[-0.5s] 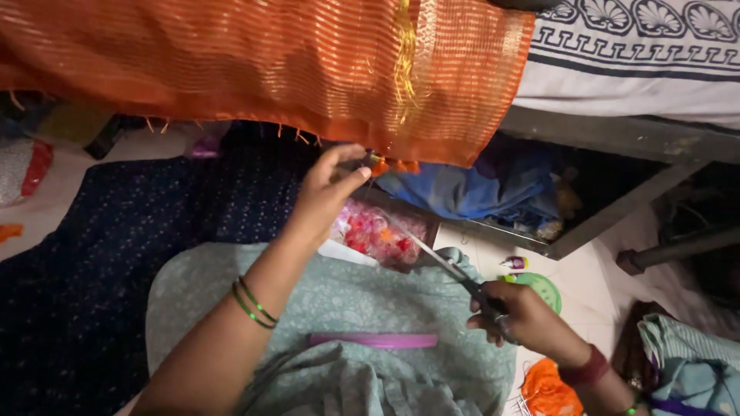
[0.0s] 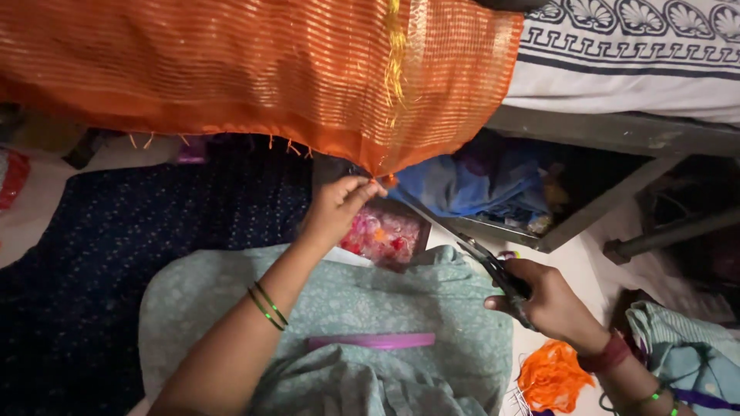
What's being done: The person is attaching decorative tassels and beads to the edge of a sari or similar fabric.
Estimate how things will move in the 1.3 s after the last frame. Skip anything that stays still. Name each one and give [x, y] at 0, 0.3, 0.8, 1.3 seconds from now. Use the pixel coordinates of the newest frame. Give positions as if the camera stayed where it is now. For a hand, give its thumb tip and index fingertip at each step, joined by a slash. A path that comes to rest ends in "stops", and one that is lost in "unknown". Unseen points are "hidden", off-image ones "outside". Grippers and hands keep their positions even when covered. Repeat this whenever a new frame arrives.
black-handled metal scissors: [476, 252] [450, 230] [423, 208] [465, 273]
left hand: [375, 189]/[381, 194] [368, 196]/[371, 194] [365, 196]/[366, 197] [343, 209]/[346, 210]
right hand: [484, 305]/[504, 284] [459, 283]/[479, 255] [431, 258]/[462, 226] [470, 310]/[482, 288]

